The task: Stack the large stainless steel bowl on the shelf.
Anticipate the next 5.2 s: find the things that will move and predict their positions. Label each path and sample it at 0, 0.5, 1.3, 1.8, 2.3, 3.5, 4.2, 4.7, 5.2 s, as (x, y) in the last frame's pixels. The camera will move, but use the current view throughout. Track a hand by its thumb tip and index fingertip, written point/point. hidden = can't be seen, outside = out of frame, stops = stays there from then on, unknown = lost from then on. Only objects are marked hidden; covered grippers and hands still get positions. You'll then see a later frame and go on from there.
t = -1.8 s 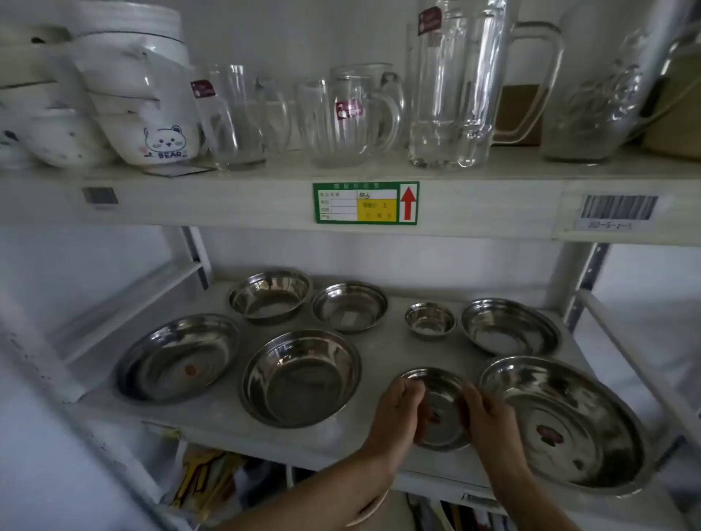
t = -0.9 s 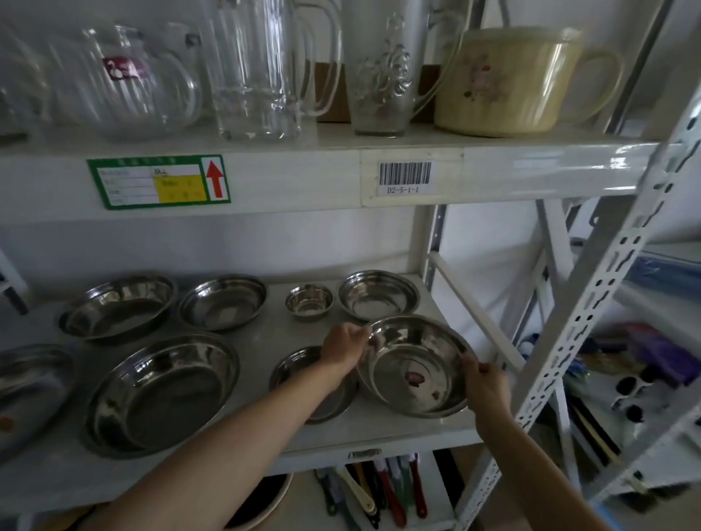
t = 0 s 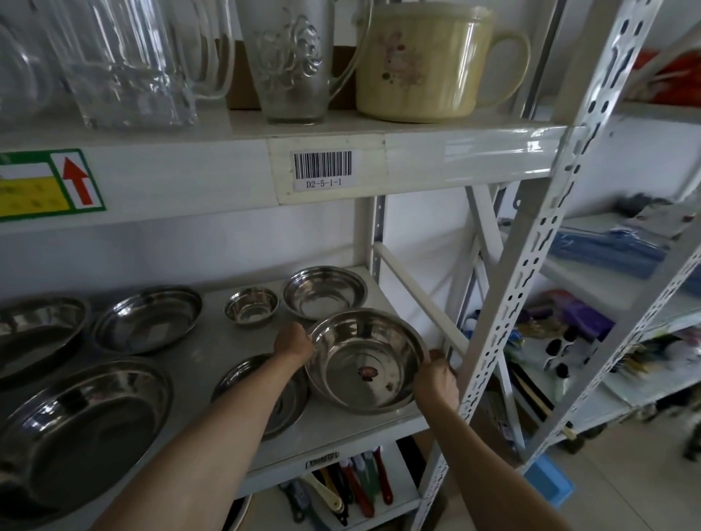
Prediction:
large steel bowl with round red sticker: (366, 360) (367, 353) (259, 325) (143, 354) (93, 395) (113, 425) (130, 437) stops
left hand: (307, 337)/(303, 345) (305, 336)/(306, 337) (178, 333)/(184, 329) (16, 389)/(23, 384) outside outside outside outside outside
right hand: (426, 364)/(424, 370) (431, 354)/(425, 362) (322, 302)/(323, 308) (213, 315)/(218, 320) (162, 345)/(165, 352) (169, 376)/(176, 379) (105, 355)/(116, 352) (36, 338)/(30, 347) (51, 334)/(43, 346)

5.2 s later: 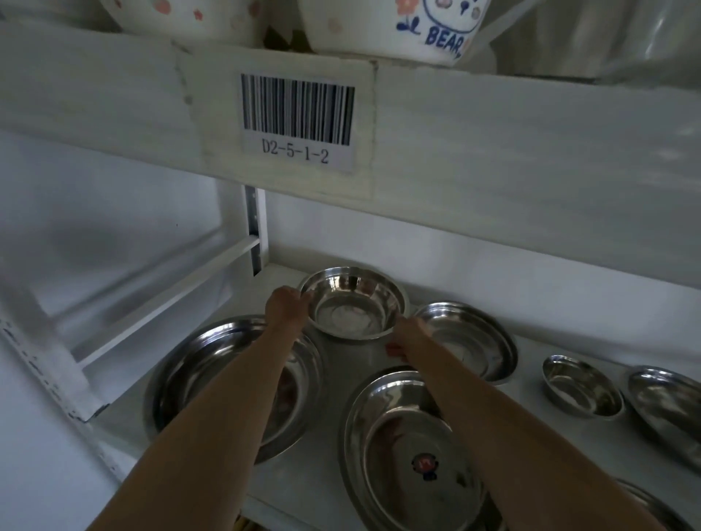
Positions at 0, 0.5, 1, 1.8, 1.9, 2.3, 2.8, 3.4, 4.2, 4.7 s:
deep plain steel bowl: (352, 303) (352, 303) (353, 291) (408, 336) (415, 361) (442, 441) (444, 473) (443, 476) (436, 470) (443, 477)
wide shallow steel dish with orange sticker: (232, 389) (232, 389) (232, 389) (232, 389) (232, 389) (232, 389) (232, 389) (232, 389) (232, 389) (244, 380)
left hand: (309, 284)/(303, 306) (308, 298)/(297, 302) (300, 293)/(297, 298) (343, 362)/(341, 354) (349, 395)/(343, 385) (372, 488)/(363, 478) (373, 506)/(358, 501) (377, 505)/(355, 491) (321, 483)/(330, 496) (242, 439)/(228, 443)
right hand: (395, 318)/(388, 327) (384, 332)/(380, 333) (389, 317)/(387, 321) (477, 371)/(477, 390) (491, 397)/(492, 419) (521, 472)/(521, 495) (524, 496)/(531, 501) (519, 504)/(527, 483) (489, 490)/(475, 528) (472, 512)/(472, 525)

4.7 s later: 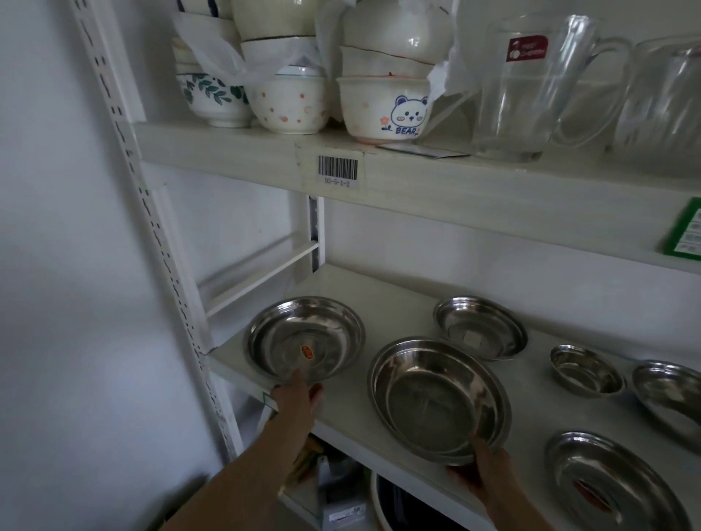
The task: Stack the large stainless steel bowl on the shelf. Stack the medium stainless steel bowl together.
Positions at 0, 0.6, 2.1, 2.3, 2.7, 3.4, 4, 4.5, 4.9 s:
deep plain steel bowl: (438, 400) (419, 394) (393, 383) stops
wide shallow steel dish with orange sticker: (305, 339) (290, 335) (285, 330) stops
medium steel bowl: (671, 402) (671, 402) (671, 402) (671, 402) (671, 402) (671, 402) (686, 412) outside (652, 352)
left hand: (303, 366)/(294, 373) (289, 368)/(290, 370) (362, 325)/(372, 343) (416, 328)/(426, 344) (528, 361)/(538, 377) (687, 403)/(655, 426) (665, 409)/(636, 406) (679, 412)/(649, 401) (622, 358)/(620, 360)
right hand: (462, 433)/(461, 441) (446, 431)/(448, 427) (505, 370)/(502, 381) (539, 371)/(534, 382) (656, 415)/(641, 424) outside outside outside outside

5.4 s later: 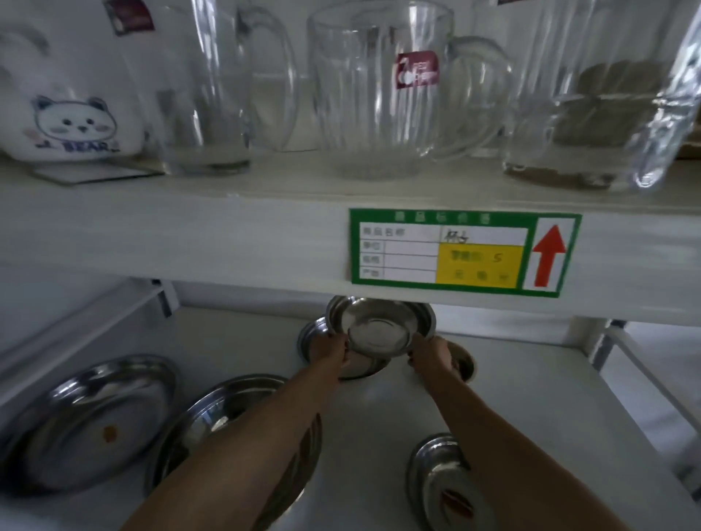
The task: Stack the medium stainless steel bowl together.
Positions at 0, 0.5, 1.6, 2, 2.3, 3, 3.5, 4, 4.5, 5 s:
medium steel bowl: (380, 322) (349, 332) (347, 343) (348, 343) (349, 342) (378, 338) (427, 368) (490, 395) (551, 430) (609, 460)
left hand: (347, 338)/(350, 340) (310, 341)/(304, 347) (321, 360)/(308, 355) (328, 364)/(327, 364) (336, 362)/(331, 361) (363, 362)/(360, 362) (405, 401)/(394, 399) (406, 436)/(415, 458) (418, 511)/(401, 509) (422, 517)/(404, 513)
right hand: (414, 334)/(413, 346) (383, 344)/(388, 354) (380, 359)/(392, 351) (369, 369)/(366, 371) (369, 369)/(367, 365) (411, 358)/(411, 360) (469, 403)/(460, 409) (547, 447)/(532, 448) (620, 489)/(614, 494) outside/(670, 528)

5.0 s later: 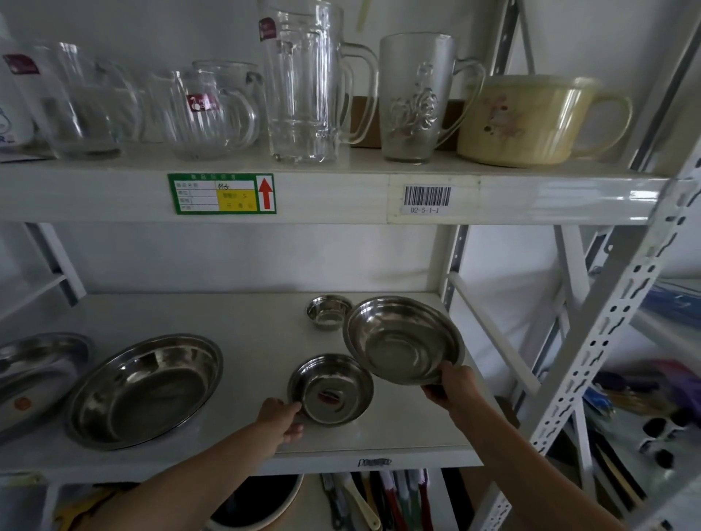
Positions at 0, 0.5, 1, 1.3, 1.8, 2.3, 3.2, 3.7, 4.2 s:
medium steel bowl: (403, 339) (436, 362) (449, 365) (458, 363) (471, 364) (455, 356) (316, 354) (277, 386) (276, 386)
small steel dish with red sticker: (330, 389) (331, 387) (345, 388) (361, 389) (382, 391) stops
left hand: (300, 407)/(290, 411) (299, 413)/(301, 404) (319, 410)/(321, 406) (331, 412)/(334, 402) (353, 411)/(354, 403) (368, 358)/(367, 373) (286, 384)/(285, 385) (242, 416)/(242, 417) (244, 419)/(245, 411)
right hand: (439, 371)/(432, 370) (475, 397)/(469, 394) (487, 400)/(483, 399) (495, 399)/(492, 397) (508, 401)/(507, 400) (492, 388)/(489, 390) (353, 374)/(347, 377) (308, 403)/(306, 406) (306, 403)/(307, 410)

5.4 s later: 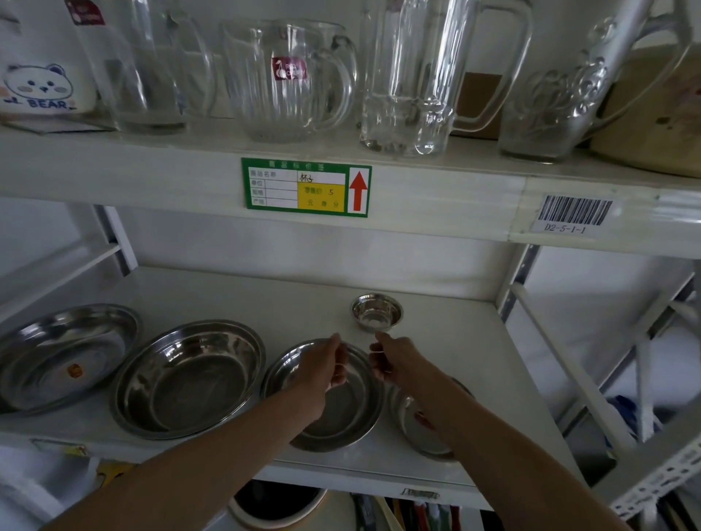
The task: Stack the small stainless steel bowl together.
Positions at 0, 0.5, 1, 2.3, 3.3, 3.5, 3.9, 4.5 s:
tiny steel bowl: (377, 311) (376, 311) (377, 313) (509, 390) (520, 413) stops
left hand: (339, 335)/(348, 348) (331, 315)/(340, 330) (332, 318)/(339, 331) (443, 360)/(451, 373) (464, 369)/(472, 381) (461, 363)/(470, 377) (384, 345)/(393, 359) (195, 355)/(198, 364)
right hand: (375, 335)/(370, 350) (382, 322)/(384, 328) (382, 335)/(382, 330) (531, 418)/(529, 422) (556, 453)/(559, 478) (548, 433)/(550, 449) (441, 366)/(445, 394) (281, 342)/(285, 360)

